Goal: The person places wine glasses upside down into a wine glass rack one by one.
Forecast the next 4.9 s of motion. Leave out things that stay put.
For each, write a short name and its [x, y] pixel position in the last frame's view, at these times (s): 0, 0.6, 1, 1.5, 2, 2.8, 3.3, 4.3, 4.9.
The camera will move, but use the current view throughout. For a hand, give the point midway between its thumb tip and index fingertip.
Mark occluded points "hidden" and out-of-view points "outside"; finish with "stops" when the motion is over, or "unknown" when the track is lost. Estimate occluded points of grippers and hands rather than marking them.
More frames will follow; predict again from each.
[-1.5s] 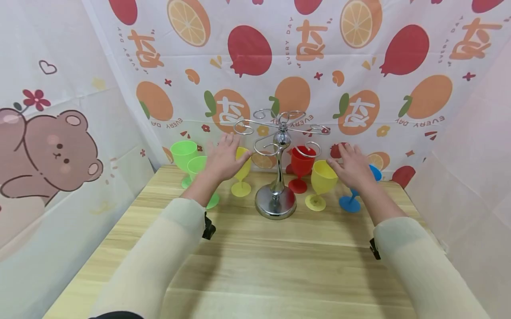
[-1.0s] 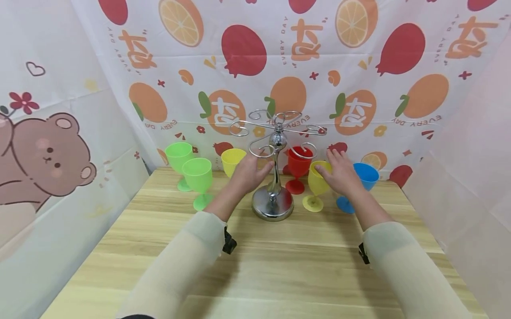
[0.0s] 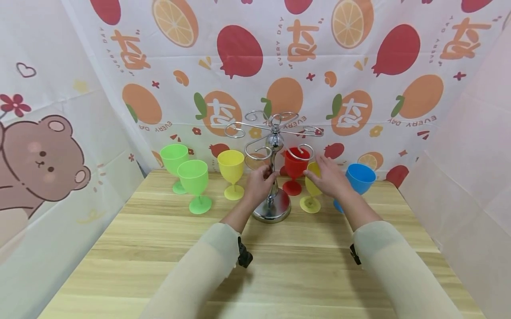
yellow plastic wine glass: [314, 184] [314, 184] [314, 184] [312, 185] [317, 187] [314, 190] [309, 193] [286, 193] [279, 193]
left hand: [263, 173] [258, 177] [257, 178] [255, 179] [254, 175] [241, 178] [237, 184] [266, 195] [262, 194]
right hand: [296, 164] [294, 166] [293, 167] [295, 168] [301, 169] [308, 166] [315, 170] [295, 175] [291, 180]

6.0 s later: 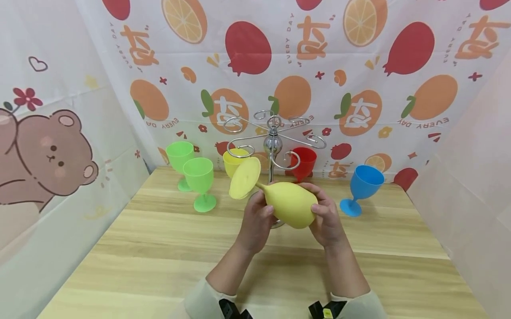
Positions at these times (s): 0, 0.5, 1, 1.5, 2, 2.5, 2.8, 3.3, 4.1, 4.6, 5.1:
yellow plastic wine glass: [283, 200] [287, 206] [292, 212] [301, 207] [305, 195] [304, 193] [298, 186] [292, 179] [279, 175] [277, 178] [276, 179]
left hand: [265, 196] [270, 197] [275, 202] [276, 198] [276, 199] [277, 202] [271, 193] [260, 183] [257, 180] [260, 186] [259, 185]
right hand: [291, 196] [283, 199] [280, 204] [289, 196] [300, 185] [302, 183] [295, 184] [286, 177] [269, 173] [265, 178] [266, 179]

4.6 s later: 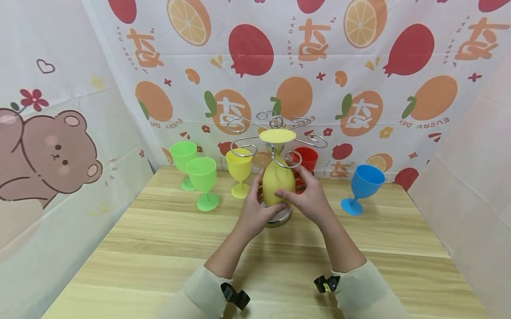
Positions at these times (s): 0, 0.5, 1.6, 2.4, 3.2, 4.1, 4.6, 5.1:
yellow plastic wine glass: [279, 177] [278, 178] [279, 179] [282, 181] [284, 181] stops
right hand: [267, 177] [268, 178] [274, 185] [277, 187] [281, 187] [282, 185] [281, 186] [281, 189]

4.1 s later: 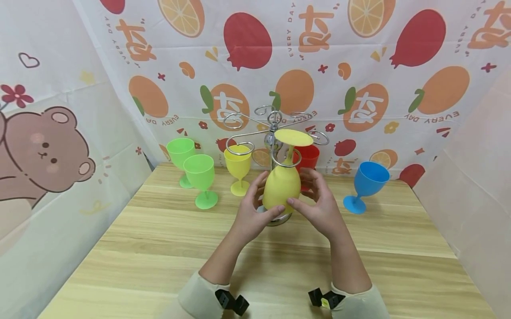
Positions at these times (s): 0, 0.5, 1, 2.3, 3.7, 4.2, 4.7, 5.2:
left hand: [262, 188] [263, 190] [265, 191] [266, 193] [244, 177] [248, 174] [259, 164] [263, 167]

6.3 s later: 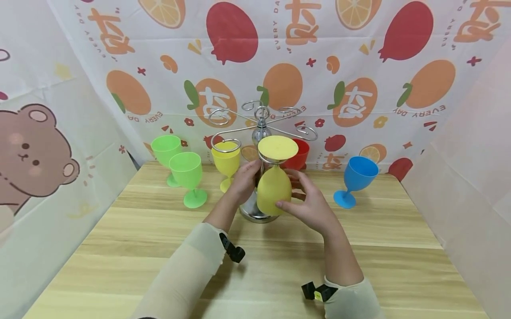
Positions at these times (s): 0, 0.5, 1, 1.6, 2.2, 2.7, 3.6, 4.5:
chrome wine glass rack: [262, 162] [263, 164] [265, 165] [268, 164] [267, 164] [267, 164] [270, 162] [272, 161]
yellow plastic wine glass: [275, 183] [283, 182] [293, 179] [303, 169] [304, 167] [302, 166] [306, 159] [306, 156]
left hand: [251, 163] [252, 163] [254, 163] [255, 163] [258, 167] [259, 173] [263, 174] [265, 172]
right hand: [267, 186] [273, 185] [283, 179] [294, 170] [297, 168] [297, 168] [303, 167] [326, 154]

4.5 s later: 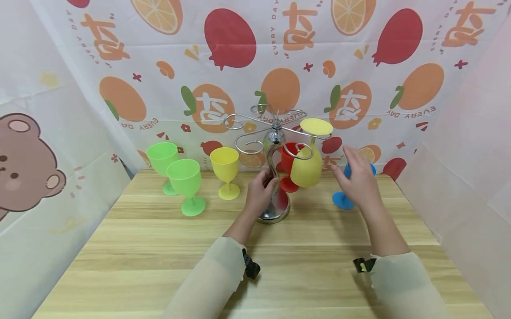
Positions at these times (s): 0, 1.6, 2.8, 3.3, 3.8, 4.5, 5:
blue plastic wine glass: [354, 182] [351, 182] [332, 206] [337, 195] [318, 196] [305, 191] [310, 199]
left hand: [264, 176] [254, 176] [258, 187] [274, 191] [299, 204] [287, 194] [291, 197]
right hand: [325, 156] [335, 163] [322, 185] [323, 172] [312, 177] [306, 186] [308, 183]

